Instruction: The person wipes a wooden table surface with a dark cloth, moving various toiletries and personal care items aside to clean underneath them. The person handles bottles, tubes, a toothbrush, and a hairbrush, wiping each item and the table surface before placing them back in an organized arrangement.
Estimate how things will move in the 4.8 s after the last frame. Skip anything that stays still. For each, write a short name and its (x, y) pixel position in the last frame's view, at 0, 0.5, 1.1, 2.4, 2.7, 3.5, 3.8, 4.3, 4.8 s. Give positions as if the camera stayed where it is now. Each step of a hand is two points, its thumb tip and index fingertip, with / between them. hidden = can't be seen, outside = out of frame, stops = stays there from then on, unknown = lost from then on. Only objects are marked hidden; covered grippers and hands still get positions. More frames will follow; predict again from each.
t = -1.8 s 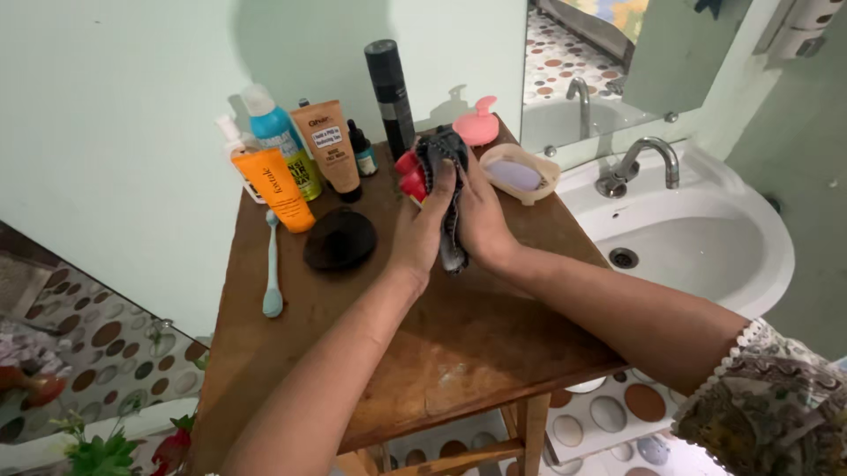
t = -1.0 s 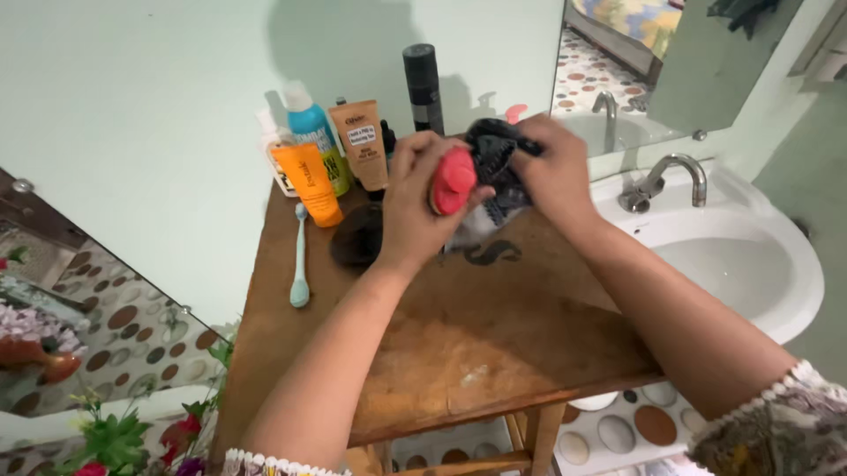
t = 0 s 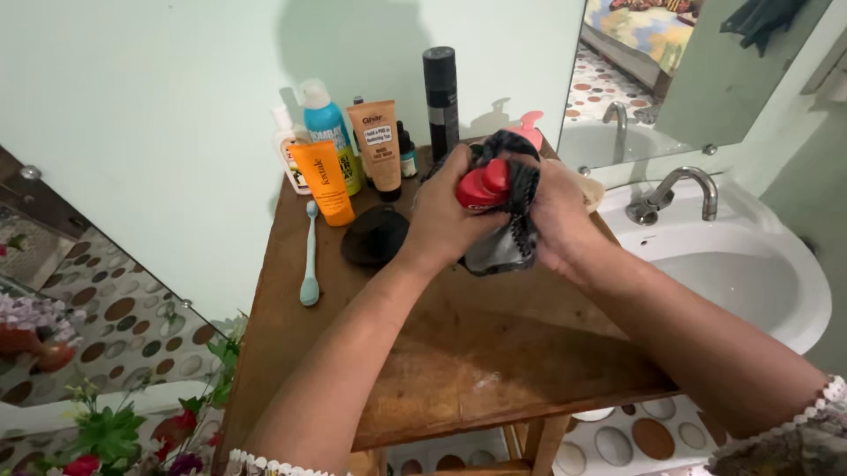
black patterned cloth: (510, 212) (514, 215) (515, 182) (511, 204) (532, 160) (618, 222) (681, 228) (696, 226) (725, 167)
small red-capped powder bottle: (483, 188) (479, 177) (494, 173) (485, 192) (442, 167) (428, 202) (423, 213) stops
beige soap dish with purple soap: (589, 192) (589, 192) (589, 192) (589, 192) (580, 187) (563, 178) (646, 166) (674, 177) (729, 133)
left hand: (507, 216)/(476, 175) (506, 207)/(491, 152) (506, 196)/(518, 161) (493, 213)/(484, 178) (457, 182)/(435, 159) (498, 203)/(476, 160) (557, 252)/(559, 232) (647, 211)/(637, 145) (682, 171)/(633, 173)
right hand: (515, 163)/(494, 162) (510, 173)/(495, 167) (517, 157)/(508, 145) (518, 154)/(496, 153) (563, 123)/(559, 110) (564, 204)/(601, 186) (636, 206)/(678, 177) (658, 224)/(665, 180) (751, 150)/(756, 135)

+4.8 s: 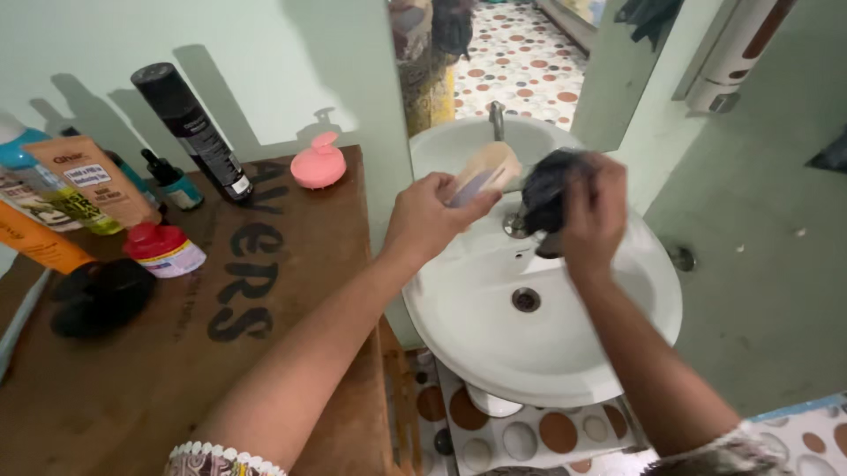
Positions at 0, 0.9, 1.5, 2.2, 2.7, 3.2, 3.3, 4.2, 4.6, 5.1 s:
black patterned cloth: (549, 198) (462, 266) (523, 272) (497, 258) (478, 212) (416, 177) (405, 171) (330, 284) (257, 268) (299, 289)
beige soap dish with purple soap: (482, 177) (504, 188) (472, 227) (464, 241) stops
pink scalp brush: (318, 165) (318, 165) (318, 165) (318, 165) (318, 165) (335, 157) (335, 161) (233, 264) (206, 286) (199, 294)
left hand: (489, 205)/(458, 197) (506, 222)/(475, 173) (476, 259)/(448, 204) (436, 216)/(428, 205) (432, 191)/(435, 176) (354, 174)/(314, 143) (354, 178)/(311, 142) (291, 302)/(235, 181) (275, 310)/(191, 200) (280, 318)/(220, 222)
right hand: (575, 180)/(581, 163) (496, 202)/(481, 189) (504, 223)/(493, 235) (483, 231)/(499, 231) (477, 183)/(488, 175) (425, 128)/(414, 135) (412, 130)/(402, 127) (293, 248)/(290, 228) (241, 231)/(267, 196) (313, 329)/(278, 318)

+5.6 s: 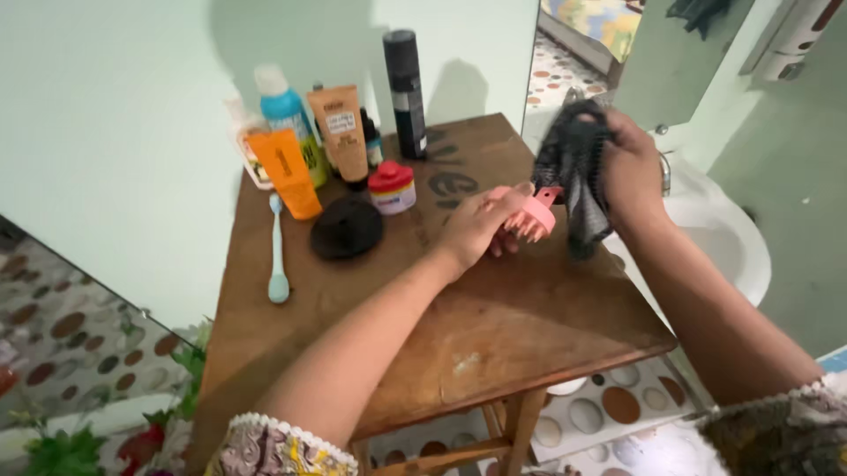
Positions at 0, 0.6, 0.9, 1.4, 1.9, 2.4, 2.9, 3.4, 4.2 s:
black patterned cloth: (573, 169) (570, 168) (611, 148) (527, 202) (489, 194) (524, 165) (518, 126) (473, 148) (541, 233)
pink scalp brush: (528, 214) (503, 182) (489, 165) (488, 168) (492, 172) (496, 176) (554, 197) (475, 190) (519, 207)
left hand: (521, 192)/(530, 216) (495, 164)/(500, 208) (465, 156)/(501, 158) (476, 152)/(490, 138) (461, 167)/(499, 166) (513, 183)/(518, 179) (557, 239)/(543, 155) (503, 198)/(456, 125) (531, 236)/(507, 165)
right hand: (588, 123)/(577, 116) (585, 117)/(569, 114) (643, 111)/(624, 97) (514, 177)/(527, 154) (493, 181)/(501, 139) (508, 148)/(506, 150) (498, 159)/(481, 152) (483, 156)/(469, 134) (505, 151)/(499, 147)

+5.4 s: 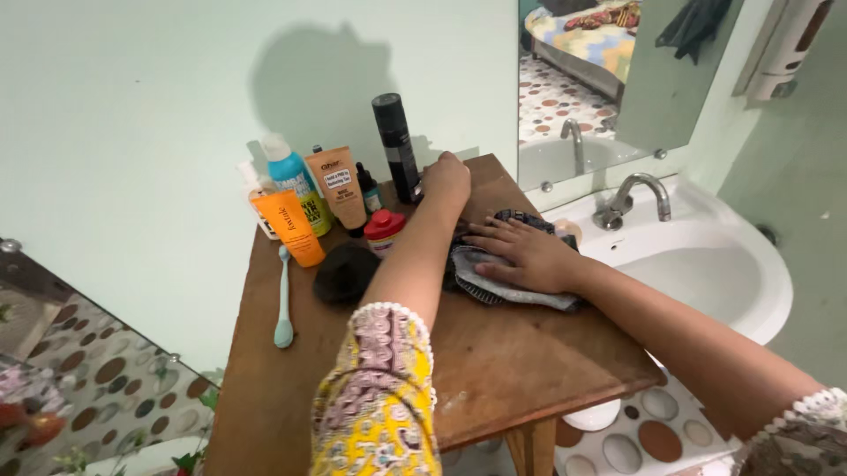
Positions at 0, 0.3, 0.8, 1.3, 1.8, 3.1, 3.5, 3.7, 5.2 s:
black patterned cloth: (506, 262) (502, 265) (506, 297) (514, 310) (549, 291) (364, 443) (476, 345) (581, 379) (533, 284)
black scalp brush: (344, 274) (344, 274) (348, 300) (526, 194) (496, 196) (496, 196) (496, 196) (496, 196) (523, 207)
left hand: (470, 176)/(452, 159) (423, 206)/(410, 182) (330, 281)/(326, 273) (513, 174)/(522, 165) (406, 251)/(431, 222) (354, 317)/(354, 301) (491, 269)/(500, 265) (499, 277)/(518, 260) (535, 213)/(521, 177)
right hand: (485, 271)/(471, 241) (494, 257)/(487, 219) (495, 303)/(470, 266) (498, 307)/(479, 280) (519, 284)/(526, 239) (340, 466)/(304, 437) (449, 329)/(450, 311) (547, 373)/(526, 331) (542, 245)/(536, 223)

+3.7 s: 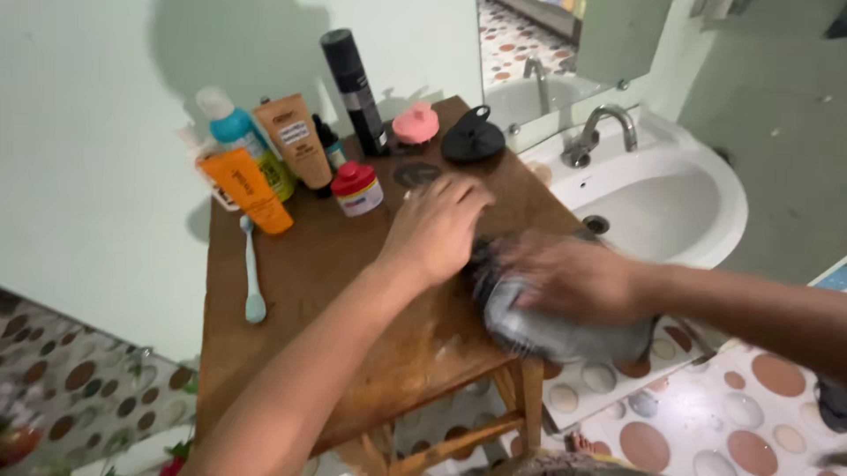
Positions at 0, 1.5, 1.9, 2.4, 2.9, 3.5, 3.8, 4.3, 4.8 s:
black patterned cloth: (556, 307) (505, 228) (454, 150) (434, 136) (513, 213) (641, 258) (538, 301) (432, 178) (410, 300)
black scalp brush: (472, 139) (487, 152) (417, 187) (414, 188) (426, 186) (443, 183) stops
left hand: (470, 218)/(487, 199) (499, 157)/(482, 122) (462, 164)/(444, 149) (478, 171)/(445, 138) (482, 173)/(452, 120) (640, 285)/(599, 236) (508, 238)/(491, 244) (375, 204)/(348, 187) (359, 372)/(348, 304)
right hand: (524, 305)/(500, 271) (508, 189)/(500, 169) (455, 147)/(452, 123) (442, 139)/(434, 123) (514, 199)/(497, 173) (648, 216)/(605, 220) (600, 201)/(543, 207) (485, 145)/(473, 122) (497, 312)/(481, 277)

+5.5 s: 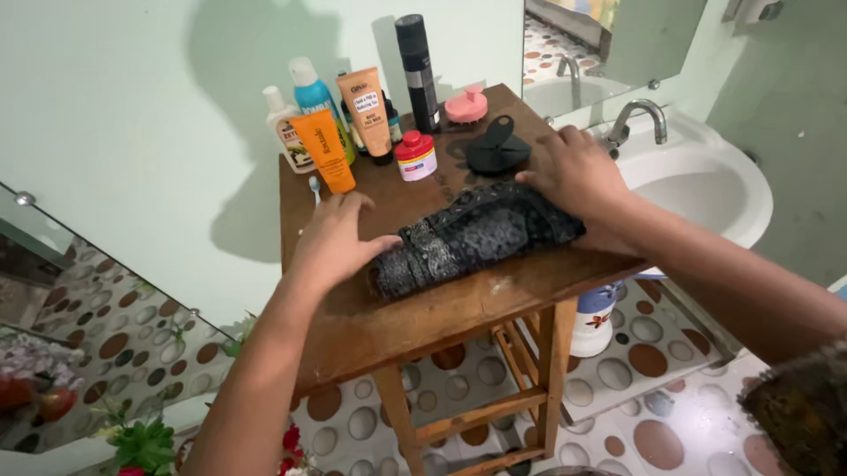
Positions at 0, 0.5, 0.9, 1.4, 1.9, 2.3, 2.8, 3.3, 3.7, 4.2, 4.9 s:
black patterned cloth: (474, 238) (480, 222) (480, 195) (478, 244) (474, 263) stops
black scalp brush: (498, 151) (498, 151) (498, 151) (498, 151) (498, 151) (498, 151) (498, 151) (498, 151) (498, 151) (505, 145) (477, 192)
orange tube: (326, 151) (326, 151) (326, 151) (326, 151) (335, 148) (395, 115) (361, 137) (353, 144) (355, 140) (347, 142) (349, 145)
tan face wash tube: (367, 114) (367, 114) (367, 114) (367, 114) (367, 114) (367, 114) (382, 105) (518, 53) (505, 55) (512, 46) (512, 46)
left hand: (398, 238)/(370, 204) (479, 276)/(449, 236) (444, 160)/(459, 171) (408, 198)/(426, 203) (338, 150)/(298, 143) (402, 138)/(371, 121) (379, 145)/(345, 136) (367, 157)/(331, 136) (372, 158)/(335, 135) (368, 164)/(339, 154) (368, 168)/(339, 160)
right hand: (514, 173)/(532, 140) (514, 273)/(488, 234) (507, 211)/(500, 180) (490, 211)/(482, 202) (450, 173)/(450, 151) (443, 135)/(447, 107) (397, 80)/(391, 68) (520, 27)/(528, 22) (504, 44)/(518, 38) (505, 151)/(493, 123) (437, 95)/(449, 76)

